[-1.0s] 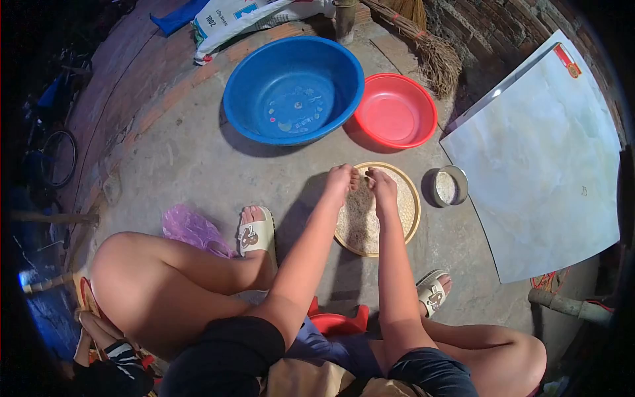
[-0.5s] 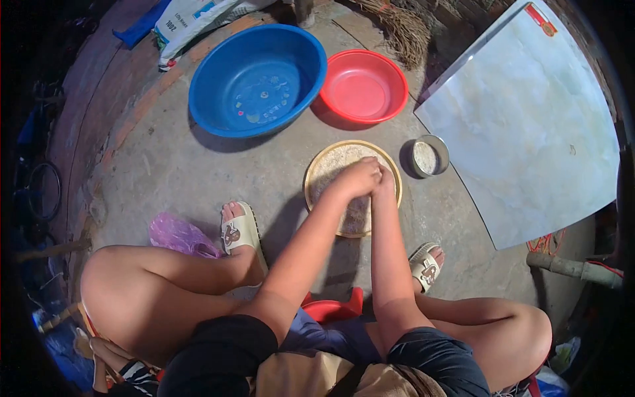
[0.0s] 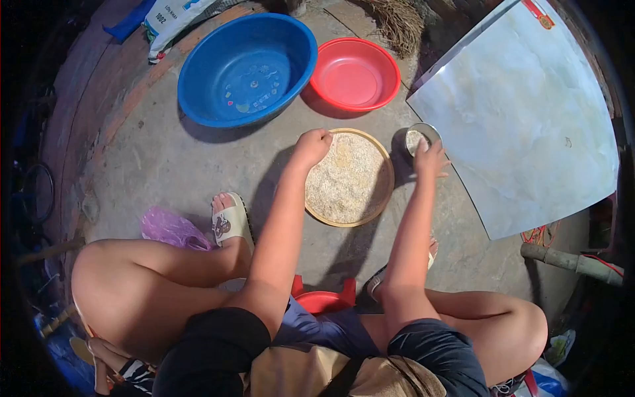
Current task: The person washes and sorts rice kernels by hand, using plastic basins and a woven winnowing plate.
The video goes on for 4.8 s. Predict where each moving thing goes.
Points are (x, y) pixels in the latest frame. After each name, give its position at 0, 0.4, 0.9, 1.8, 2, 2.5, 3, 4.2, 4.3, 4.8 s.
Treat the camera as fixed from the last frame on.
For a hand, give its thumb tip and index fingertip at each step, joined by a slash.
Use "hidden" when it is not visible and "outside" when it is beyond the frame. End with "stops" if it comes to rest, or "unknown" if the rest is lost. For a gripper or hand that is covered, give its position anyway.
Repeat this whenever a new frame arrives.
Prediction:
left hand: (330, 137)/(326, 134) (316, 149)/(319, 154) (306, 150)/(316, 150) (305, 150)/(315, 150) (309, 153)/(318, 154) (309, 154)/(320, 152) (308, 157)/(320, 154) (369, 178)/(369, 156) (370, 186)/(373, 166) (349, 150)/(349, 146)
right hand: (422, 140)/(440, 141) (327, 172)/(334, 157) (314, 157)/(311, 151) (336, 147)/(339, 136) (341, 158)/(341, 148) (333, 149)/(332, 140) (332, 165)/(332, 159) (436, 140)/(424, 139) (447, 131)/(435, 129) (374, 142)/(373, 142)

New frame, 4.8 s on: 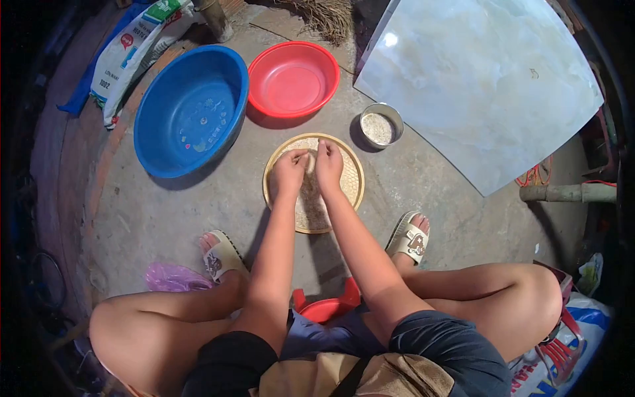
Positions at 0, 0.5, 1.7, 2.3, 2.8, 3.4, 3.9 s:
small handful of white rice kernels: hidden hidden (351, 160) (337, 170) (346, 170) (340, 174) (374, 124)
left hand: (305, 157)/(305, 153) (307, 159)/(306, 155) (312, 215)/(317, 210) (327, 181)/(327, 175) (318, 183)/(319, 176) (326, 180)/(326, 172) (301, 142)/(299, 138)
right hand: (325, 142)/(325, 142) (386, 113)/(374, 115) (356, 145)/(347, 145) (337, 152)/(326, 156) (344, 149)/(335, 154) (339, 156)/(331, 159) (381, 114)/(376, 113)

